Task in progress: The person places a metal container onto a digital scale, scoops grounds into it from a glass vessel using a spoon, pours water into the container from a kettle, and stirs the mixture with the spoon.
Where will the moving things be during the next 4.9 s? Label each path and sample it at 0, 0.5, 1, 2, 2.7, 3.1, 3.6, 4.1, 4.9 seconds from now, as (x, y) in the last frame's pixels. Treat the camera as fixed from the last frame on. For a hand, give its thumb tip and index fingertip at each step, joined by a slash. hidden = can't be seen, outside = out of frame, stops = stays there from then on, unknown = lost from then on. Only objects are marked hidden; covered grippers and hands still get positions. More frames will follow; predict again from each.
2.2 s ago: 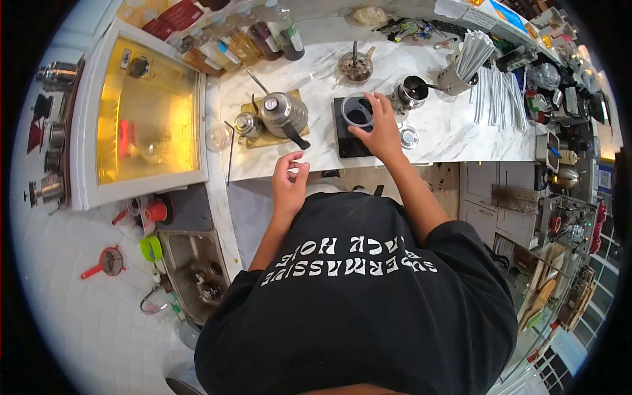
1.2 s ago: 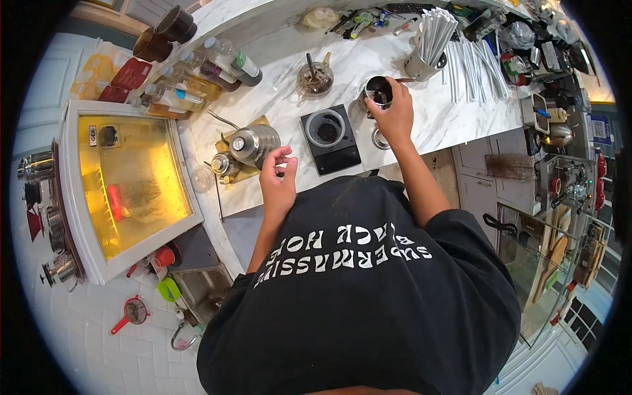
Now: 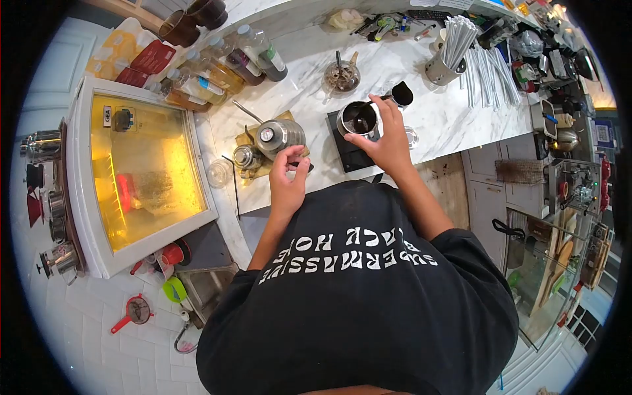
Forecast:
black spoon: (367, 107) (373, 102) (414, 88) (404, 81) stops
round glass pot of coffee grounds: (342, 76) (342, 76) (342, 76) (340, 79) (361, 74) (370, 95) (395, 100) (393, 110) (333, 118)
metal spoon: (339, 64) (339, 64) (339, 64) (341, 66) (349, 70) (364, 97) (398, 100) (432, 112) (364, 121)
left hand: (306, 160)/(301, 148) (321, 154)/(315, 145) (319, 131)/(313, 122) (327, 86)/(326, 95) (338, 102)/(343, 107) (359, 128)/(363, 137) (389, 134)/(390, 133) (394, 143)/(393, 149) (327, 154)/(330, 155)
right hand: (351, 135)/(374, 96) (386, 104)/(381, 95) (429, 83)/(429, 78) (406, 78)/(407, 71) (390, 84)/(390, 56) (401, 103)/(396, 73) (440, 104)/(451, 66) (424, 122)/(424, 95) (381, 132)/(373, 121)

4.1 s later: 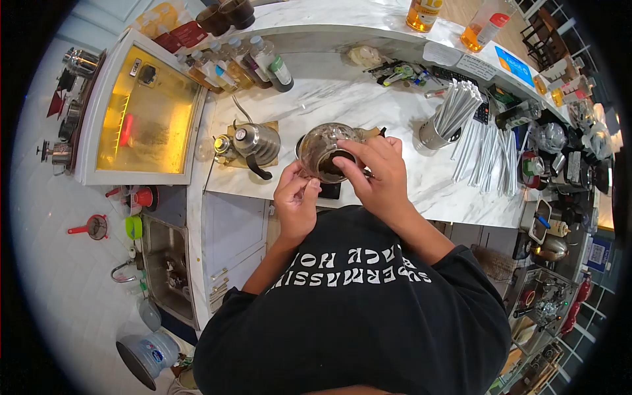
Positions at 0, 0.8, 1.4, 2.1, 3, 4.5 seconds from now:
round glass pot of coffee grounds: (329, 150) (266, 139) (250, 127) (251, 123) (263, 126) (271, 127)
metal spoon: (344, 161) (276, 150) (261, 148) (254, 144) (280, 154) (306, 153)
left hand: (316, 180)/(317, 185) (256, 167)/(260, 169) (241, 155)/(234, 160) (245, 153)/(234, 156) (255, 152)/(247, 158) (262, 152)/(255, 158)
right hand: (337, 169)/(342, 144) (287, 163)/(278, 152) (269, 161)/(258, 151) (264, 167)/(252, 153) (282, 154)/(276, 147) (316, 178)/(310, 165)

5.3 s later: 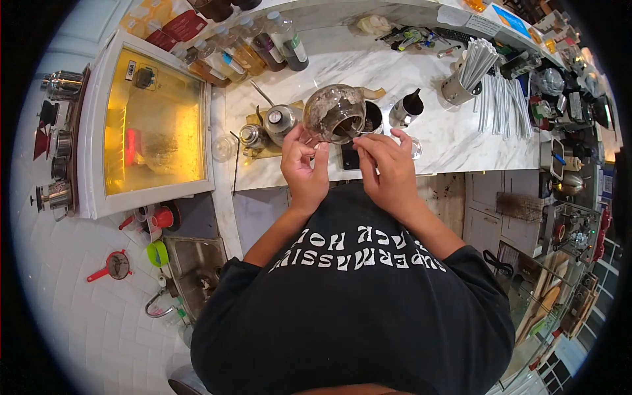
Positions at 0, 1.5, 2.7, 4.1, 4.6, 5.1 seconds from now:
round glass pot of coffee grounds: (335, 114) (330, 95) (339, 93) (322, 96) (334, 96) (340, 98)
metal spoon: (350, 135) (387, 117) (369, 105) (388, 114) (381, 104) (371, 108)
left hand: (323, 145)/(315, 154) (329, 127)/(326, 136) (339, 124)/(334, 134) (323, 126)/(322, 136) (334, 128)/(329, 138) (338, 130)/(332, 139)
right hand: (362, 153)/(356, 142) (404, 128)/(397, 119) (386, 116)/(378, 109) (400, 121)/(395, 113) (404, 120)/(401, 110) (392, 119)/(384, 111)

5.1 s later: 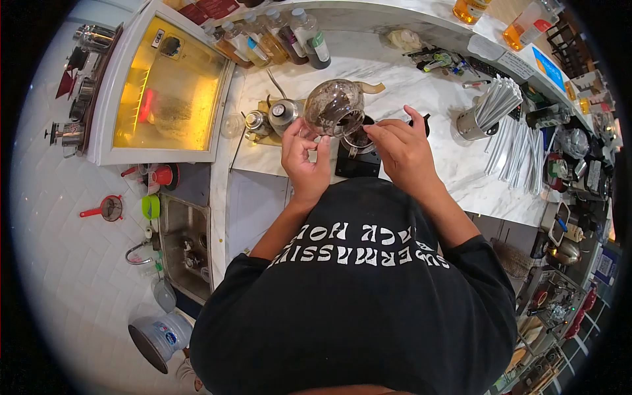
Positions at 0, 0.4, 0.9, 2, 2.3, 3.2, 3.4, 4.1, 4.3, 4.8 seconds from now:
round glass pot of coffee grounds: (334, 108) (339, 108) (331, 103) (346, 108) (346, 108) (343, 110) (331, 105) (321, 104) (325, 104) (310, 110)
metal spoon: (357, 124) (356, 133) (371, 119) (365, 124) (361, 126) (363, 127) (372, 122) (387, 127) (364, 123) (323, 128)
left hand: (324, 138)/(317, 145) (330, 137)/(321, 145) (323, 132)/(316, 141) (335, 136)/(328, 144) (334, 137)/(326, 143) (333, 139)/(325, 147) (324, 134)/(317, 144) (311, 131)/(308, 142) (315, 132)/(309, 142) (302, 140)/(296, 150)
right hand: (376, 140)/(369, 130) (368, 137)/(360, 134) (392, 126)/(381, 122) (391, 146)/(381, 132) (388, 148)/(376, 132) (381, 130)/(366, 125) (389, 126)/(375, 122) (399, 139)/(393, 129) (391, 143)/(384, 130) (347, 148)/(334, 134)

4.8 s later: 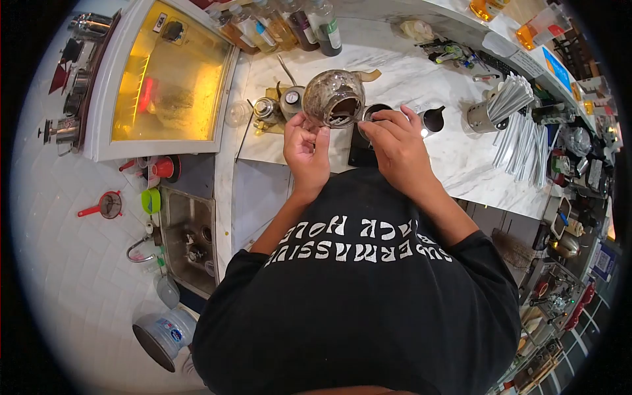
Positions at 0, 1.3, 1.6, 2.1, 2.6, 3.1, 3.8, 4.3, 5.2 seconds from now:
round glass pot of coffee grounds: (334, 98) (319, 91) (329, 81) (330, 89) (327, 94) (334, 96) (336, 97) (333, 92) (344, 97)
metal spoon: (351, 118) (342, 111) (369, 107) (396, 127) (402, 128) (349, 117) (355, 115) (396, 124) (382, 119)
left hand: (325, 129)/(318, 140) (311, 123)/(301, 130) (317, 112)/(308, 121) (317, 117)/(309, 125) (315, 122)/(306, 130) (320, 125)/(309, 132) (322, 126)/(311, 132) (320, 120)/(311, 128) (329, 124)/(320, 131)
right hand: (374, 140)/(363, 124) (363, 114)/(349, 109) (395, 118)/(383, 112) (412, 142)/(408, 134) (417, 146)/(412, 136) (364, 136)/(358, 122) (374, 119)/(361, 114) (417, 136)/(406, 129) (403, 141)/(396, 128)

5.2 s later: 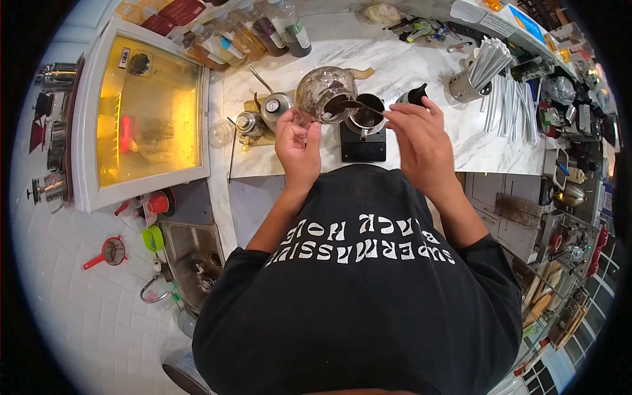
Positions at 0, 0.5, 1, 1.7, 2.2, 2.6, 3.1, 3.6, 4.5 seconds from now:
round glass pot of coffee grounds: (326, 94) (334, 100) (335, 104) (325, 97) (319, 97) (327, 96) (331, 97) (328, 94) (326, 94)
metal spoon: (370, 109) (355, 124) (361, 117) (391, 108) (385, 111) (374, 113) (353, 118) (350, 110) (347, 112)
right hand: (396, 126)/(387, 114) (378, 135)/(366, 122) (383, 118)/(367, 115) (414, 118)/(405, 113) (398, 121)/(394, 113) (403, 131)/(397, 120) (372, 131)/(366, 120) (375, 126)/(366, 116) (367, 126)/(360, 115)

